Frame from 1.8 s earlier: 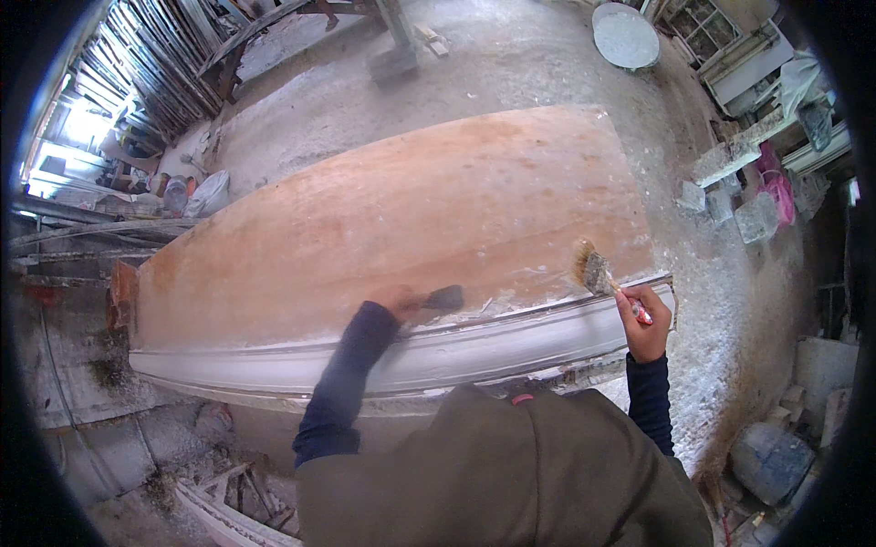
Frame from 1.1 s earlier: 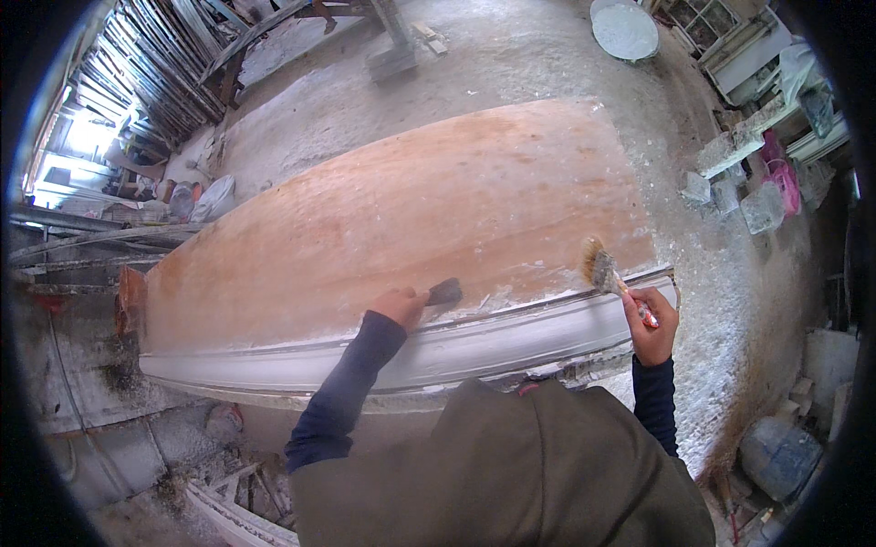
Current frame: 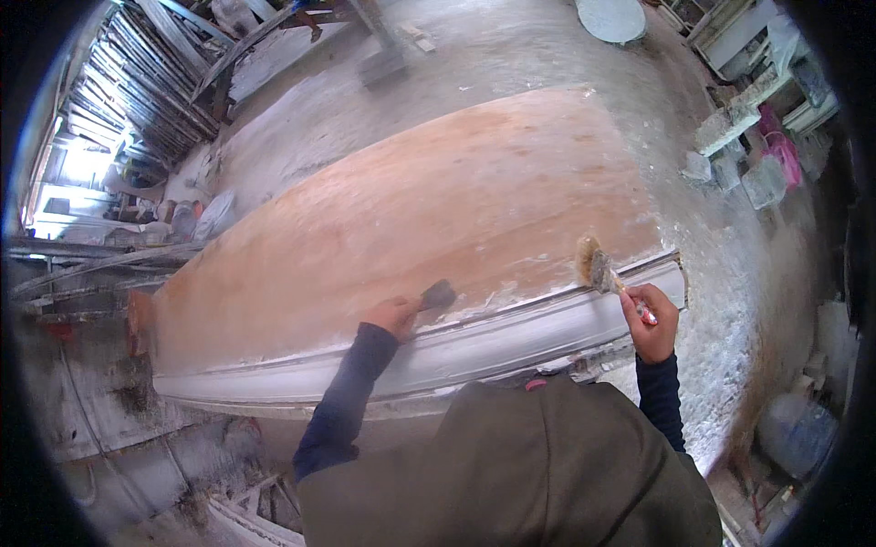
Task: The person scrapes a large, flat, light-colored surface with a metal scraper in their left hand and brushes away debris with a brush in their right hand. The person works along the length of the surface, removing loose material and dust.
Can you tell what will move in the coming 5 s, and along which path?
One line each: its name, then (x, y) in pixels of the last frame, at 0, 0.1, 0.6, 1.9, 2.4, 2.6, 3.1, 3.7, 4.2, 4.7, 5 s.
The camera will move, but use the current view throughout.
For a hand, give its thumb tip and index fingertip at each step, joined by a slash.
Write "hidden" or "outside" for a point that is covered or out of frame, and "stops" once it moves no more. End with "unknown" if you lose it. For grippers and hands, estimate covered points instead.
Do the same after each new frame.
metal scraper: (430, 298) (428, 298) (434, 294) (512, 280) (477, 283) (464, 286) (482, 281) (466, 266) (484, 291) (521, 268) (466, 290)
red-handled brush: (609, 276) (612, 276) (605, 272) (580, 274) (592, 271) (589, 267) (578, 268) (590, 265) (592, 267) (576, 268) (574, 271)
left hand: (415, 314)/(423, 303) (410, 316)/(419, 304) (410, 309)/(424, 294) (490, 285)/(497, 280) (458, 287)/(459, 285) (456, 289)/(452, 288) (465, 284)/(473, 275) (452, 278)/(457, 274) (461, 311)/(473, 295) (495, 279)/(502, 274) (444, 299)/(455, 291)
right hand: (629, 294)/(632, 295) (629, 297)/(633, 296) (624, 293)/(628, 291) (601, 296)/(605, 294) (610, 296)/(615, 294) (607, 293)/(610, 290) (597, 289)/(601, 287) (606, 289)/(611, 286) (606, 293)/(611, 288) (593, 294)/(598, 290) (587, 291)/(591, 287)

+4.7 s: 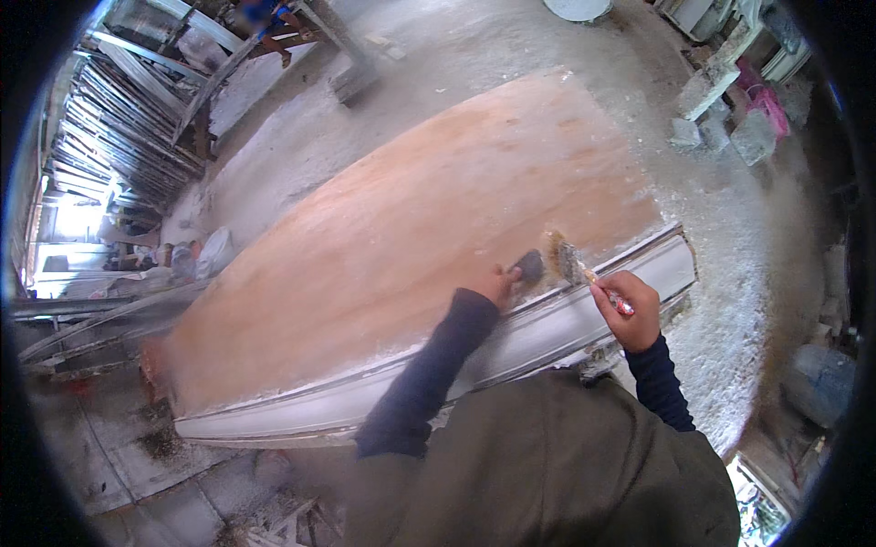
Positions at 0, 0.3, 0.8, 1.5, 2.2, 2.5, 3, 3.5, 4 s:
metal scraper: (523, 272) (470, 304) (391, 330) (380, 340) (511, 235) (504, 249) stops
red-handled brush: (579, 267) (577, 270) (609, 243) (575, 251) (582, 206) (587, 211) stops
long white plaster cornice mold: (465, 358) (465, 358) (465, 358) (465, 358) (465, 358) (505, 354) (495, 360) (449, 372) (383, 413)
left hand: (499, 288)/(505, 281) (450, 316)/(459, 306) (380, 351)/(380, 331) (375, 361)/(364, 335) (506, 257)/(494, 235) (516, 320)/(497, 284) (518, 362)/(470, 360) (483, 353)/(452, 351) (460, 368)/(452, 350)
right hand: (600, 290)/(604, 285) (593, 288)/(597, 283) (613, 240)/(620, 236) (581, 238)/(584, 236) (605, 188)/(601, 184) (661, 212)/(661, 208) (666, 269)/(680, 234) (663, 248)/(665, 225) (685, 227)/(684, 204)

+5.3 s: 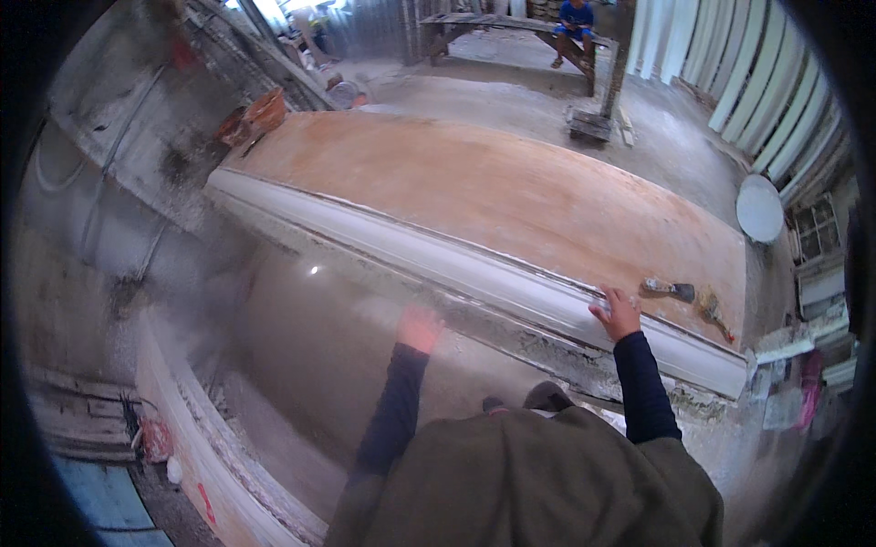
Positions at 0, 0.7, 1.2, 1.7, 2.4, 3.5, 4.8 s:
long white plaster cornice mold: (458, 269) (469, 284) (456, 286) (432, 273) (451, 288) (508, 322) (548, 317)
left hand: (408, 305)/(424, 302) (398, 283)/(406, 287) (402, 291)/(412, 295) (402, 294)/(413, 297) (398, 297)/(410, 302) (391, 276)/(394, 282) (378, 268)/(378, 272)
right hand: (590, 310)/(602, 288) (585, 299)/(603, 303) (592, 302)/(610, 305) (596, 305)/(612, 305) (595, 304)/(611, 306) (637, 306)/(645, 300) (738, 379)/(728, 397)

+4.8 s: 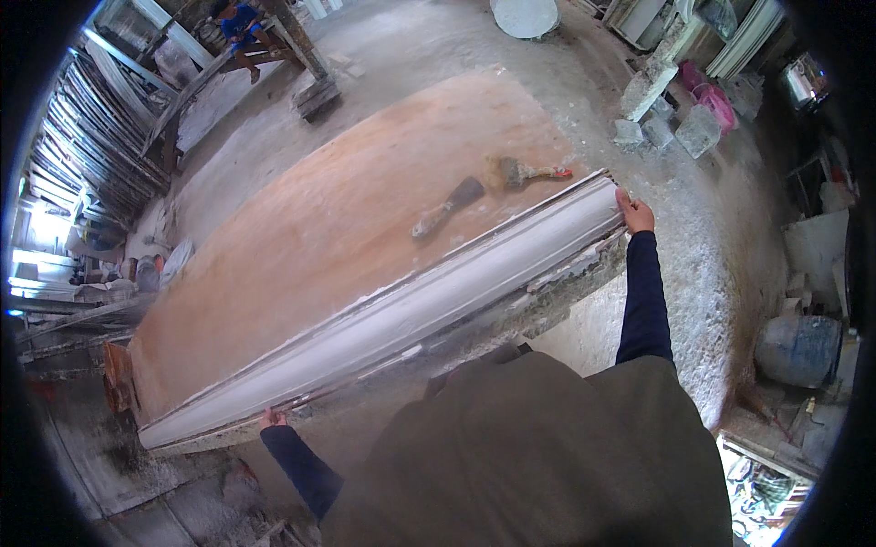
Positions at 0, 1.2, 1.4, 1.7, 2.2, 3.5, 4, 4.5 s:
long white plaster cornice mold: (390, 317) (391, 312) (389, 312) (390, 311) (389, 315) (344, 319) (346, 319) (355, 312)
left hand: (265, 400)/(268, 402) (258, 396)/(261, 397) (260, 394)/(263, 396) (262, 395)/(267, 398) (259, 391)/(263, 395) (259, 371)/(260, 369) (263, 369)/(263, 366) (268, 379)/(270, 380)
right hand: (620, 194)/(627, 213) (620, 190)/(631, 211) (620, 187)/(630, 208) (620, 189)/(631, 206) (623, 183)/(636, 205) (538, 219)/(539, 223) (546, 222)/(546, 226) (469, 338)/(468, 320)

